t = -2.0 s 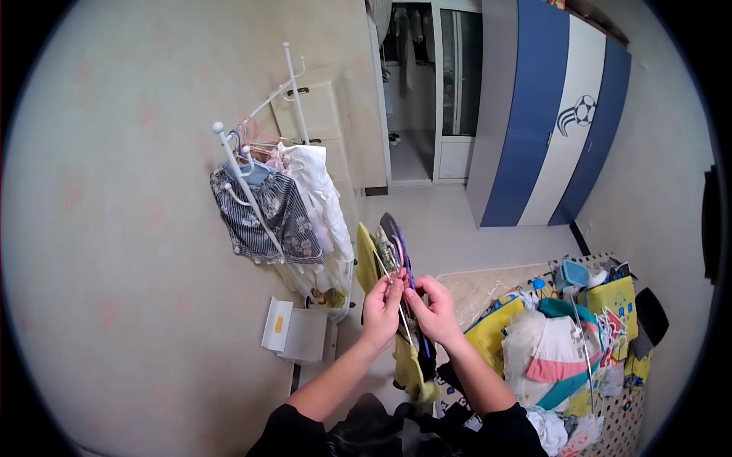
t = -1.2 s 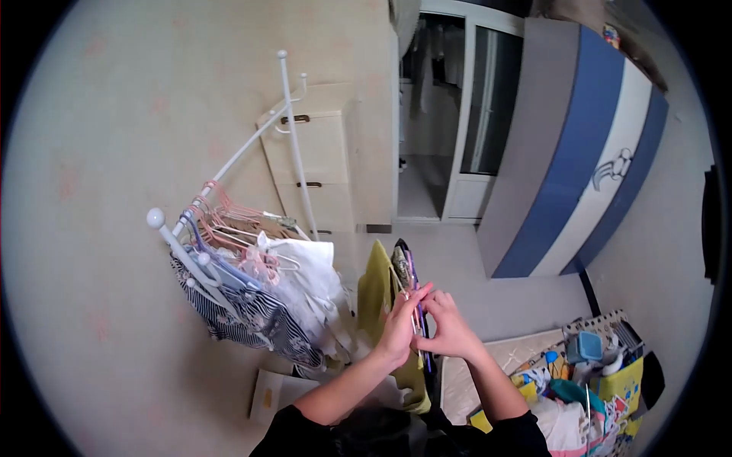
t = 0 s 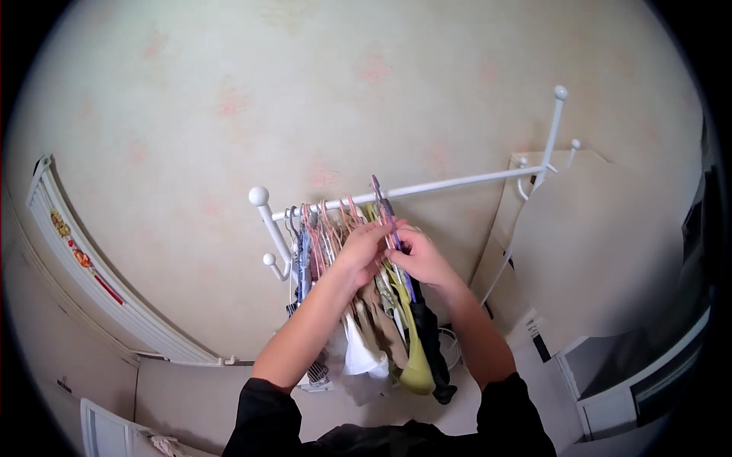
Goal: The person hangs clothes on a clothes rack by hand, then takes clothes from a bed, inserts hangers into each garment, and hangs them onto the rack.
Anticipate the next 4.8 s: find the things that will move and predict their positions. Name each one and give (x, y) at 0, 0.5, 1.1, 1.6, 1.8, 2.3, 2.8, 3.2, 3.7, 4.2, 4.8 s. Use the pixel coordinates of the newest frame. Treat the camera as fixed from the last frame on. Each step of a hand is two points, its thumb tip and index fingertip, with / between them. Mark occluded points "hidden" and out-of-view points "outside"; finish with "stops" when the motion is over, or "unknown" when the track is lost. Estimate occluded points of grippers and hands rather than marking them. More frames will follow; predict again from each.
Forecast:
bunch of green and black clothes on hangers: (409, 314) (398, 312) (449, 337) stops
left hand: (390, 225)/(401, 223) (379, 231)/(385, 228) (266, 364)/(274, 347) (197, 440)/(199, 432) outside/(189, 456) outside outside outside outside outside outside
right hand: (388, 255)/(392, 250) (386, 245)/(387, 248) (436, 323)/(436, 317) (308, 415)/(311, 416) (255, 413)/(259, 416) (184, 432)/(186, 433) outside outside outside outside unknown

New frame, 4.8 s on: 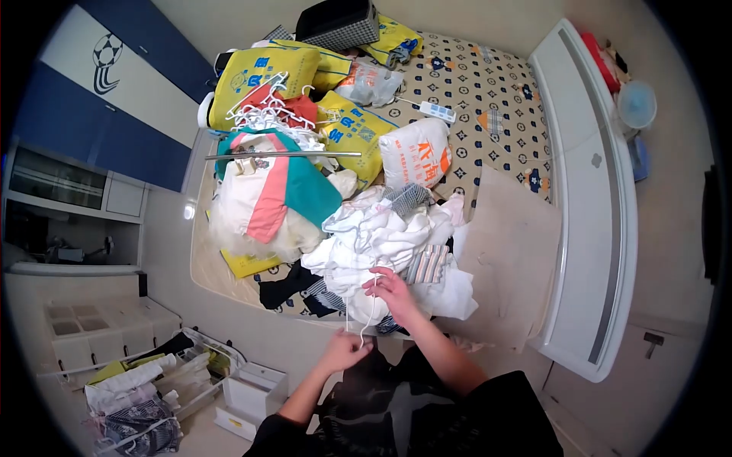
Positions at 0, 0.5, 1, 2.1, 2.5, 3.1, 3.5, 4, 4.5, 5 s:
white T-shirt with rabbit print: (368, 246) (368, 246) (364, 250) (466, 291) (454, 296) (425, 254) (443, 286) (444, 289) (430, 312) (396, 345)
white wire hanger: (360, 303) (338, 277) (322, 260) (384, 237) (419, 223) (490, 207) (409, 184) (416, 242) (422, 265) (481, 373)
left hand: (370, 349)/(364, 347) (333, 292)/(337, 293) (305, 294)/(306, 275) (412, 298)/(392, 253) (441, 249)/(440, 233) (481, 318)/(467, 298) (378, 273)/(370, 263) (416, 280)/(408, 267) (437, 333)/(440, 347) (437, 425)/(396, 419)
right hand: (374, 284)/(370, 272) (372, 277)/(372, 258) (401, 257)/(406, 251) (561, 378)/(556, 348) (477, 417)/(489, 399) (456, 303)/(458, 287) (552, 318)/(541, 318) (519, 335)/(515, 329) (480, 351)/(476, 343) (421, 385)/(424, 378)

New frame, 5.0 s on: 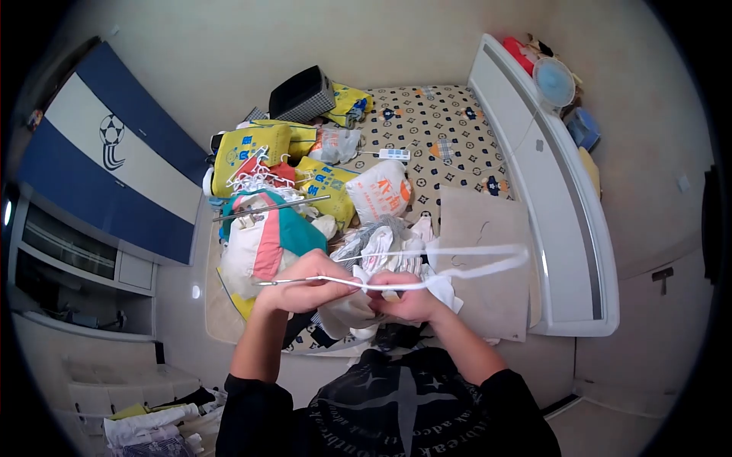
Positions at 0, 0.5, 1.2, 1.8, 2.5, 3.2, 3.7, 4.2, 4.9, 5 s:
white T-shirt with rabbit print: (366, 308) (371, 291) (397, 294) (398, 296) (403, 300) (432, 299) (423, 300) (404, 297) (407, 288) (416, 288)
white wire hanger: (395, 270) (346, 239) (362, 270) (368, 280) (387, 274) (430, 250) (468, 253) (412, 267) (424, 263) (429, 265)
left hand: (356, 286)/(337, 298) (304, 235)/(310, 251) (333, 254)/(337, 262) (388, 267)/(385, 272) (389, 256)/(391, 249) (432, 301)/(432, 284) (362, 282)/(353, 275) (363, 280)/(343, 277) (363, 250)/(362, 256) (364, 251)/(357, 258)
right hand: (371, 307)/(369, 297) (438, 286)/(452, 279) (449, 298)/(464, 295) (429, 304)/(444, 300) (448, 286)/(448, 277) (482, 280)/(483, 277) (512, 284)/(514, 286) (464, 287)/(467, 286) (494, 280)/(496, 272) (503, 274)/(505, 270)

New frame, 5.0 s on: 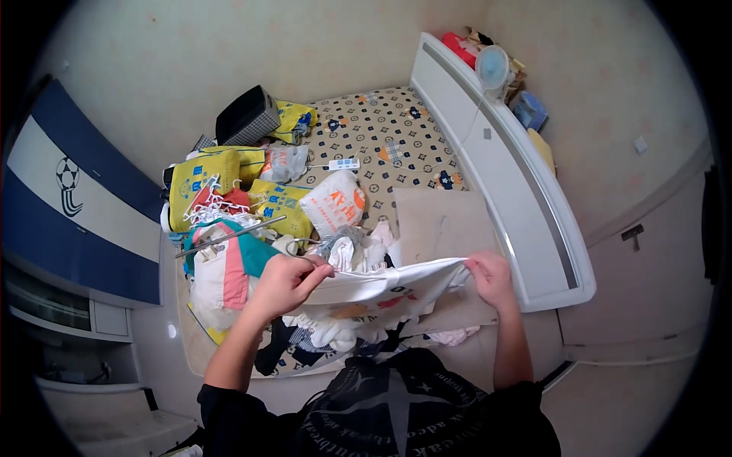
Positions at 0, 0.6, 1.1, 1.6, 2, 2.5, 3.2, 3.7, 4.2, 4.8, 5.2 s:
white T-shirt with rabbit print: (383, 295) (375, 298) (364, 301) (378, 300) (368, 286) (398, 283) (440, 219) (457, 214) (525, 278) (517, 297) (461, 275)
white wire hanger: (391, 271) (369, 268) (354, 279) (379, 246) (358, 234) (355, 213) (396, 153) (417, 150) (528, 222) (505, 225) (451, 222)
thin pale blue hanger: (439, 238) (439, 238) hidden hidden hidden hidden hidden (487, 291) (496, 329) (508, 310) (514, 300)
left hand: (325, 268)/(320, 276) (349, 262)/(346, 271) (352, 272)/(348, 277) (300, 291)/(302, 286) (257, 282)/(261, 284) (282, 257)/(279, 260) (371, 221)/(350, 224) (391, 212)/(374, 218) (480, 252)/(475, 260) (478, 244)/(481, 252) (438, 232)/(438, 240)
right hand: (468, 266)/(469, 262) (427, 277)/(425, 262) (404, 286)/(396, 275) (437, 254)/(439, 256) (414, 303)/(409, 281) (426, 318)/(427, 303) (446, 276)/(447, 262) (493, 266)/(499, 259) (496, 305)/(500, 292) (552, 337)/(549, 331) (499, 324)/(501, 318)

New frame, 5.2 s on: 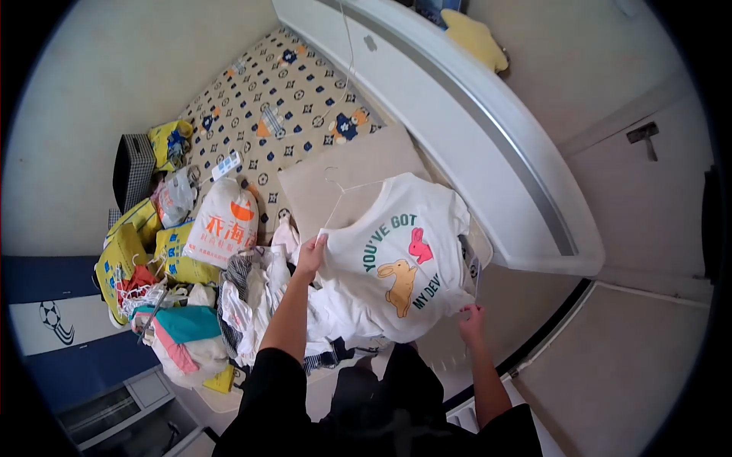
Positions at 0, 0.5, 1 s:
thin pale blue hanger: (476, 286) (392, 329) (276, 387)
left hand: (324, 234)/(331, 242) (343, 302)/(343, 285) (230, 377)/(236, 366)
right hand: (462, 318)/(464, 310) (394, 334)/(396, 319) (273, 392)/(271, 365)

